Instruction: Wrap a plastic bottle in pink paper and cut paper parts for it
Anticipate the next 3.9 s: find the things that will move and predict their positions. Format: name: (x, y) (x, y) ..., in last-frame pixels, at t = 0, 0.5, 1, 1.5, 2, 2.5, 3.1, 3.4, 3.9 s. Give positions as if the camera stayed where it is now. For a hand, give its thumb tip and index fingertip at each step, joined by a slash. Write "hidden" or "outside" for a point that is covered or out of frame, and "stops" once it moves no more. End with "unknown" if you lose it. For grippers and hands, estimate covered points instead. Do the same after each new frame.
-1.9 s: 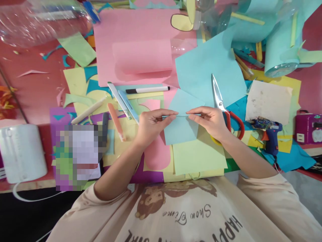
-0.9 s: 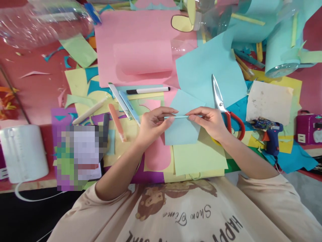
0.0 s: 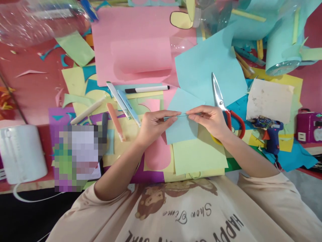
left hand: (177, 118)/(179, 114) (176, 119)/(180, 116) (178, 117)/(180, 114) (179, 115)/(173, 113) (175, 114)/(172, 114) (174, 114)/(176, 113) (179, 118)/(180, 116) (179, 119)/(176, 118) (180, 117)/(181, 117)

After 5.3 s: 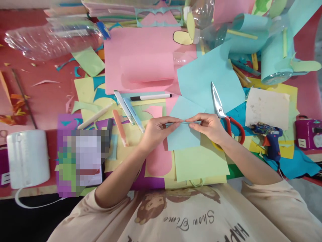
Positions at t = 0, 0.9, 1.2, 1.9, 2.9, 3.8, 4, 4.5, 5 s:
small light blue paper piece: (184, 135) (184, 134) (184, 133) (184, 132) (183, 129) (189, 126) (192, 127) (192, 129) (190, 128)
left hand: (180, 124)/(183, 122) (182, 124)/(182, 124) (182, 124)/(181, 123) (181, 124)/(183, 123) (181, 124)/(181, 123) (183, 129)/(184, 125) (185, 132)/(183, 123) (192, 149)/(189, 113) (192, 150)/(184, 109)
right hand: (188, 126)/(185, 123) (187, 126)/(185, 124) (187, 127)/(184, 123) (187, 126)/(185, 126) (187, 126)/(183, 125) (187, 126)/(187, 119) (185, 126)/(190, 125) (186, 126)/(189, 128) (186, 124)/(195, 136)

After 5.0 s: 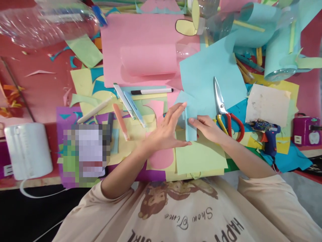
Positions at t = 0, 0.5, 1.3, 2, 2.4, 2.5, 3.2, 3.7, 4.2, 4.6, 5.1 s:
left hand: (192, 145)/(187, 104) (190, 139)/(190, 108) (183, 118)/(179, 123) (194, 142)/(185, 102) (194, 142)/(184, 102) (193, 142)/(183, 102) (192, 141)/(187, 106) (192, 146)/(190, 109) (190, 134)/(190, 107) (184, 119)/(182, 124) (185, 122)/(181, 122)
right hand: (187, 119)/(195, 132) (187, 120)/(199, 130) (181, 130)/(195, 133) (185, 128)/(194, 134) (184, 132)/(195, 134) (185, 129)/(196, 134) (186, 124)/(196, 133) (188, 122)/(196, 132) (186, 127)/(195, 132) (182, 129)/(195, 135) (186, 132)/(194, 134)

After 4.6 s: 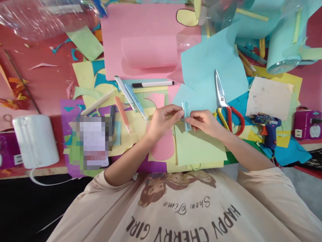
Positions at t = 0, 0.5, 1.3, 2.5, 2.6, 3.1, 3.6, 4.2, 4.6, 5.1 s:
small light blue paper piece: (186, 116) (185, 114) (182, 113) (180, 112) (181, 113) (181, 113) (180, 112) (178, 110) (176, 109) (173, 106)
dark blue hot glue gun: (270, 126) (270, 126) (274, 123) (221, 102) (221, 102) (217, 103) (216, 105) (214, 107) (211, 109) (210, 110)
left hand: (184, 111)/(183, 116) (185, 114)/(181, 114) (183, 111)/(178, 112) (179, 111)/(178, 111) (179, 112)/(178, 111) (179, 112)/(179, 112) (178, 110)/(177, 110) (177, 108)/(176, 108) (176, 107)/(173, 106) (174, 103)/(170, 104)
right hand: (183, 121)/(195, 127) (186, 124)/(194, 127) (267, 135)/(274, 128) (208, 109)/(212, 115) (207, 110)/(212, 117) (204, 112)/(211, 116) (204, 113)/(213, 119) (202, 116)/(211, 119) (201, 118)/(211, 121) (199, 120)/(211, 123)

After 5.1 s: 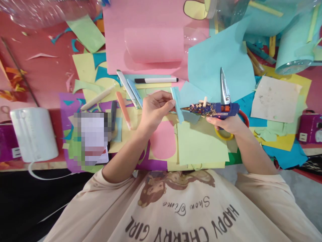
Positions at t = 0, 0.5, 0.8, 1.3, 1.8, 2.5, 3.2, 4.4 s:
small light blue paper piece: (177, 104) (175, 102) (173, 101) (170, 98) (168, 96) (173, 103) (181, 105) (189, 108)
dark blue hot glue gun: (216, 110) (214, 111) (214, 112) (214, 112) (213, 114) (279, 108) stops
left hand: (178, 101)/(174, 102) (174, 98)/(170, 99) (172, 96)/(168, 98) (169, 93)/(165, 95) (165, 91)/(162, 94) (173, 99)/(171, 101) (181, 103)/(175, 105) (189, 111)/(177, 105)
right hand: (203, 120)/(215, 123) (203, 120)/(214, 123) (203, 120)/(213, 123) (204, 121)/(210, 123) (201, 122)/(213, 123) (283, 108)/(282, 117) (184, 118)/(189, 113) (193, 112)/(194, 111)

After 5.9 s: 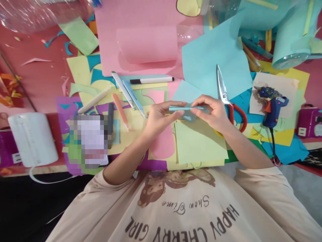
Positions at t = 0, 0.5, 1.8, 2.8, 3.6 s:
left hand: (185, 112)/(185, 104) (182, 110)/(180, 108) (185, 113)/(175, 108) (186, 112)/(186, 108) (185, 109)/(183, 108)

